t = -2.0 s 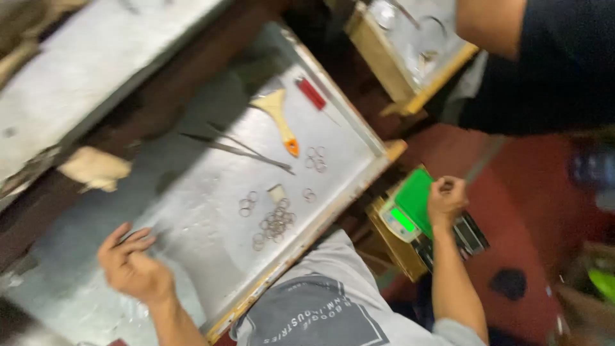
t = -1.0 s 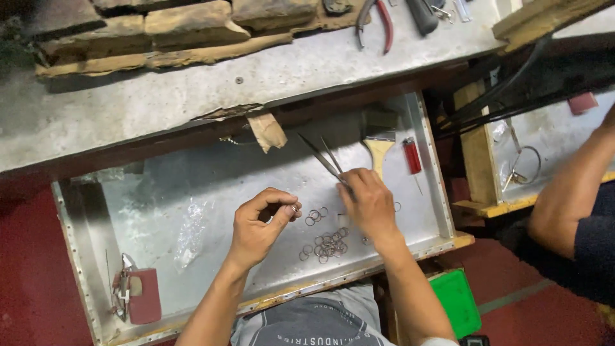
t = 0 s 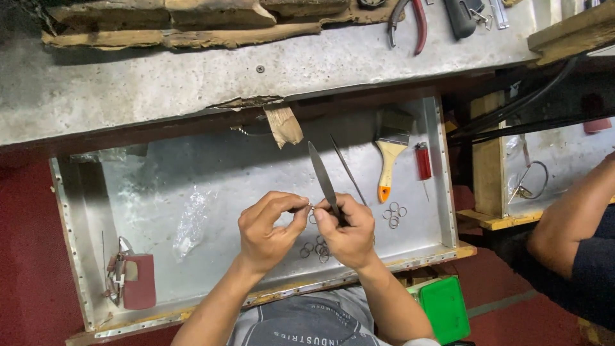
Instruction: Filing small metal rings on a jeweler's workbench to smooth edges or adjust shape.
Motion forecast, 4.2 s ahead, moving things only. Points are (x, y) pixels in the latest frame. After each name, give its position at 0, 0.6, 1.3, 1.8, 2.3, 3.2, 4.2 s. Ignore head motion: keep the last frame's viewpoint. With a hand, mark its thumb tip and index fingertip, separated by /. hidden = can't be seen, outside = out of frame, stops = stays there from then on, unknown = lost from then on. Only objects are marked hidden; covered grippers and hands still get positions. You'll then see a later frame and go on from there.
flat metal hand file: (327, 185) (294, 200) (319, 169) (320, 187) (312, 187) (310, 189) (305, 185)
small metal ring: (310, 207) (310, 204) (286, 158) (284, 153) (284, 153) (282, 155) (278, 156)
left hand: (305, 202)/(305, 200) (303, 199)/(305, 199) (284, 159)/(284, 155) (283, 154)/(278, 150) (280, 156)/(274, 152) stops
right hand: (317, 209)/(317, 208) (314, 201)/(311, 204) (326, 191)/(323, 189) (329, 201)/(325, 186) (326, 204)/(320, 191) (326, 205)/(318, 195) (325, 200)/(312, 190)

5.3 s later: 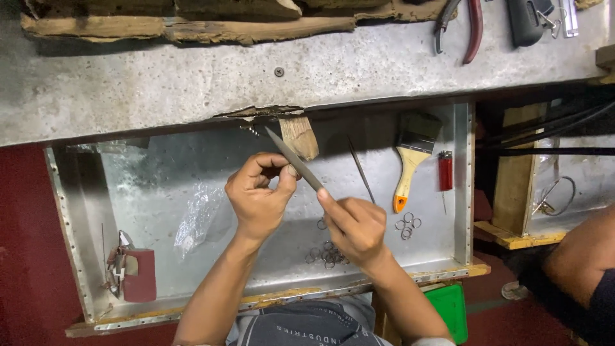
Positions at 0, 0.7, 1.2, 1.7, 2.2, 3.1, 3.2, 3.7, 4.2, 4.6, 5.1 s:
flat metal hand file: (304, 170) (316, 179) (317, 182) (323, 189) (316, 189) (328, 182) (327, 184) (319, 181) (338, 199) (322, 189) (330, 194)
right hand: (332, 201)/(319, 192) (341, 209)/(329, 198) (339, 212)/(329, 201) (343, 215)/(334, 205) (341, 217)/(328, 205) (347, 209)/(343, 197) (348, 213)/(342, 202) (342, 210)/(337, 200) (357, 220)/(355, 219) (347, 217)/(338, 207) (346, 218)/(340, 209)

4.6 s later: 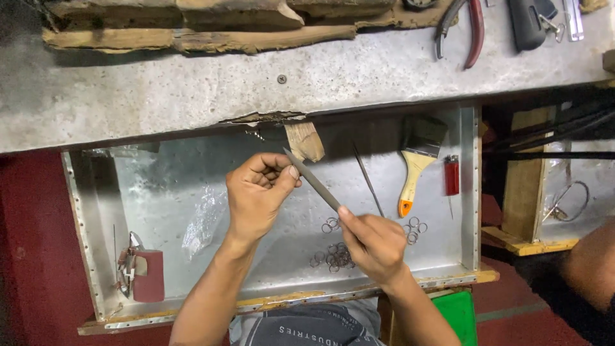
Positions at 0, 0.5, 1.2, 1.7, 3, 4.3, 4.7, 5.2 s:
flat metal hand file: (323, 191) (330, 196) (331, 199) (325, 187) (337, 195) (342, 207) hidden hidden
small metal ring: (296, 171) (298, 172) (295, 168) (294, 168) (297, 170) (310, 221) (417, 206) (417, 206)
left hand: (294, 169)/(291, 164) (295, 165)/(290, 164) (295, 168)/(290, 163) (296, 169)/(292, 162) (291, 166)/(290, 164) (319, 228)/(319, 223) (326, 223)/(318, 224) (337, 228)/(338, 221)
right hand: (347, 220)/(338, 209) (346, 220)/(340, 211) (356, 222)/(353, 217) (351, 217)/(342, 207) (359, 220)/(358, 216) (352, 229)/(349, 222) (445, 219)/(441, 215) (519, 321)/(511, 321)

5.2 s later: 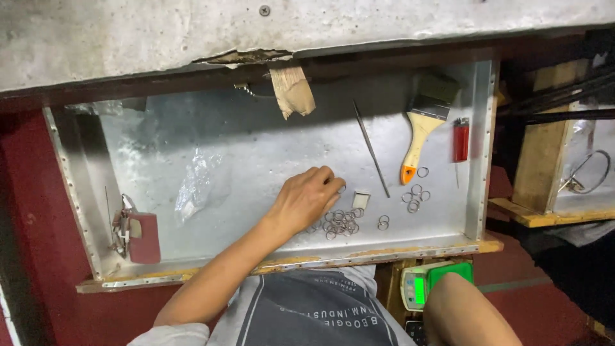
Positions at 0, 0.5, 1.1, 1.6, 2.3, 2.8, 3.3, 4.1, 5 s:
flat metal hand file: hidden hidden (356, 196) (283, 172) (283, 178) (280, 176) (279, 175) (282, 178) (280, 180)
left hand: (336, 194)/(336, 187) (368, 224)/(380, 221) (378, 221)/(387, 229) (294, 178)/(300, 187) (297, 180)/(298, 179) (291, 177)/(296, 177) (291, 176)/(294, 177) (296, 177)/(284, 192) (293, 177)/(282, 192)
right hand: (520, 292)/(512, 292) outside (364, 243)/(365, 232) (394, 233)/(395, 232) (453, 297)/(455, 298) (455, 300)/(458, 310) (467, 305)/(468, 316) (471, 308)/(470, 315) (462, 304)/(468, 308)

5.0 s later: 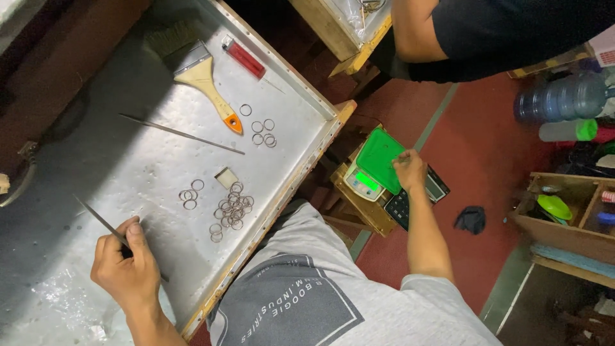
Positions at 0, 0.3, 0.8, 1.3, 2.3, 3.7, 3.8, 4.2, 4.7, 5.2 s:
flat metal hand file: (121, 238) (120, 237) (121, 240) (120, 241) (126, 233) (125, 229) (125, 229) (132, 230) (113, 250) (31, 290)
small metal ring: hidden hidden (391, 166) (391, 168) hidden hidden hidden hidden (256, 158) (132, 129)
left hand: (130, 225)/(139, 243) (129, 224)/(139, 247) (130, 224)/(139, 245) (130, 226)/(138, 232) (139, 223)/(108, 216) (140, 219)/(103, 215) (140, 218)/(101, 216) (149, 217)/(105, 214) (137, 241)/(114, 231) (33, 305)/(27, 294)
right hand: (394, 161)/(400, 159) (386, 161)/(393, 157) (388, 167)/(391, 170) (388, 168)/(392, 165) (399, 157)/(399, 154) (382, 154)/(385, 160) (380, 151)/(386, 158) (383, 157)/(384, 165) (221, 163)/(225, 171) outside

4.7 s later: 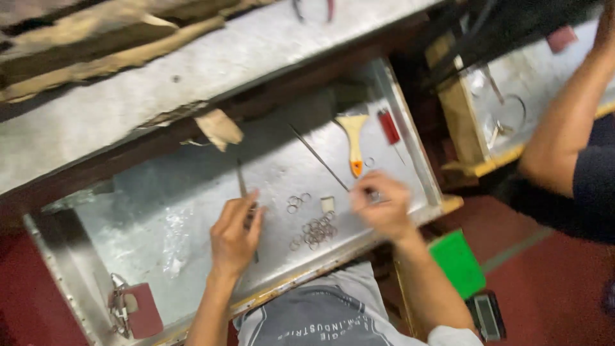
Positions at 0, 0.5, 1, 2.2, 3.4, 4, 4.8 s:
flat metal hand file: (246, 206) (217, 203) (217, 203) (217, 203) (272, 145) (211, 135) (176, 112)
small metal ring: (370, 195) (314, 135) (235, 50) stops
small metal ring: hidden (219, 212) (226, 218) (220, 191) (232, 148) (221, 157) (221, 157)
left hand: (263, 209)/(257, 193) (215, 213)/(217, 204) (228, 222)/(220, 217) (215, 196)/(213, 189) (229, 149)/(226, 148) (220, 155)/(218, 154) (219, 154)/(218, 153)
right hand: (353, 186)/(355, 193) (249, 133)/(226, 131) (221, 34)/(203, 16) (248, 219)/(263, 209) (309, 178)/(306, 170) (277, 182)/(266, 169) (267, 162)/(238, 158)

